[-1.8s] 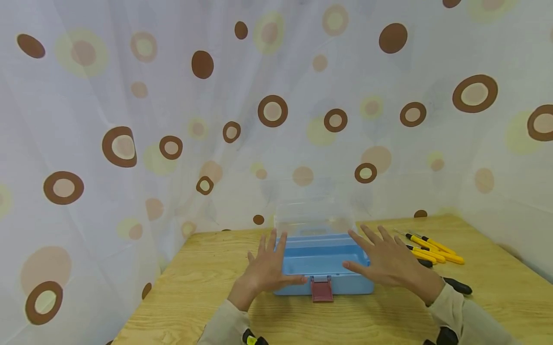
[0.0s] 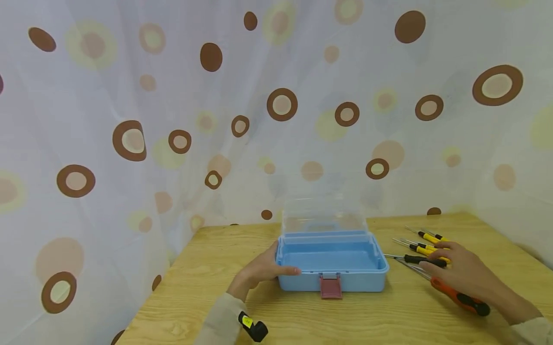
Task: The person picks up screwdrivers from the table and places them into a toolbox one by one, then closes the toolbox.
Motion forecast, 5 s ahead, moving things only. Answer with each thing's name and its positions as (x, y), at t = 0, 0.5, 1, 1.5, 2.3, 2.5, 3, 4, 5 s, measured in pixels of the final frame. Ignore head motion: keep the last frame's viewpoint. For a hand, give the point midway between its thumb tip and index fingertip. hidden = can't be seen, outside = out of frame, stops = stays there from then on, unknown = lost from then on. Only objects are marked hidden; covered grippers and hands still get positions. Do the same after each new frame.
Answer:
red-handled screwdriver: (442, 287) (442, 287) (442, 286) (442, 284) (434, 267) (433, 260) (433, 252) (389, 245) (354, 253)
right hand: (424, 260) (447, 274) (450, 288) (453, 289) (441, 265) (441, 258) (443, 249) (401, 240) (364, 245)

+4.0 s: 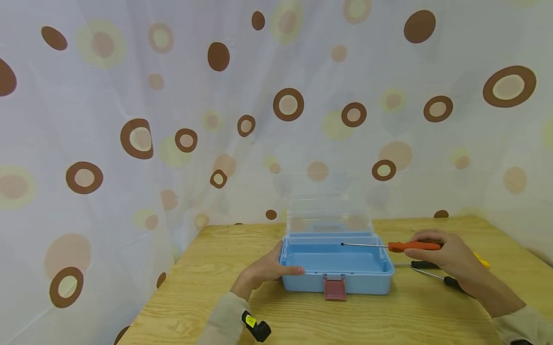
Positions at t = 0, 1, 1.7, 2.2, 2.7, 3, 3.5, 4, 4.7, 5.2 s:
red-handled screwdriver: (396, 247) (359, 255) (344, 268) stops
right hand: (408, 243) (370, 247) (372, 237) (379, 232) (397, 236) (407, 238) (434, 245) (452, 253) (457, 263) (456, 273)

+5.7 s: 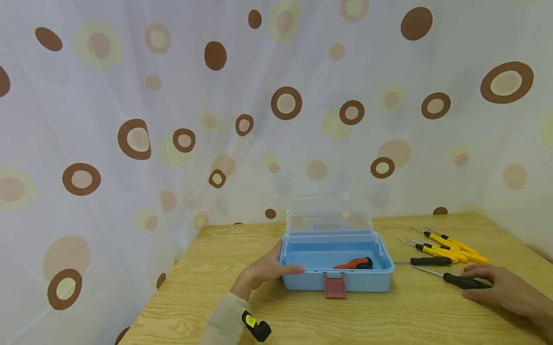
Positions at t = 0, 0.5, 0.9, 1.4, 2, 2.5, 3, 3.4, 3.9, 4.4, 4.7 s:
large black screwdriver: (453, 279) (454, 280) (454, 278) (458, 268) (455, 262) (432, 251) (405, 246) (385, 249) (367, 250) (361, 260) hidden
right hand: (458, 276) (459, 276) (459, 274) (463, 266) (458, 256) (441, 248) (416, 241) (396, 244) (380, 246) (372, 252) (373, 250)

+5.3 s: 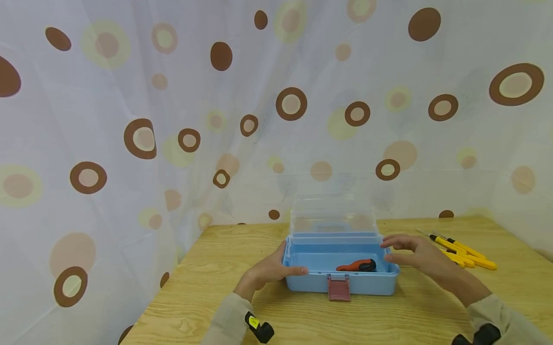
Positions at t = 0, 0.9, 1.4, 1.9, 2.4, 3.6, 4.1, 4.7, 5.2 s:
small black screwdriver: (428, 267) (428, 267) (428, 267) (428, 267) (428, 267) (422, 264) (422, 264) (421, 251) (427, 246)
right hand: (386, 246) (412, 240) (422, 245) (431, 250) (435, 256) (438, 263) (438, 261) (436, 251) (439, 242)

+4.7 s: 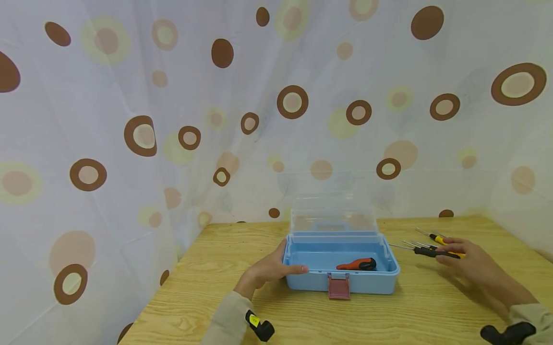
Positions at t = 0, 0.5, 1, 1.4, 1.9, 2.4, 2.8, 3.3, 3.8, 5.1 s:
small black screwdriver: (423, 251) (428, 245) (422, 236) (401, 239) (383, 247) (365, 257) (366, 268) hidden hidden hidden
right hand: (436, 250) (440, 242) (434, 232) (414, 236) (395, 245) (379, 251) (371, 253) (373, 248) (375, 247) (418, 238)

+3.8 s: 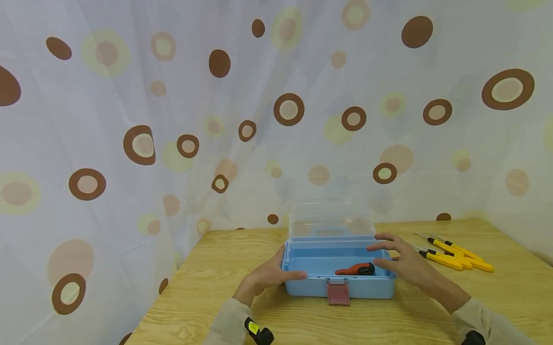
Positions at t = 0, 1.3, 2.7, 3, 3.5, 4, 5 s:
yellow screwdriver with black collar: (433, 257) (433, 257) (433, 257) (440, 257) (442, 258) (442, 257) (445, 250)
right hand: (372, 250) (415, 241) (451, 257) (453, 261) (451, 263) (452, 259) (456, 245)

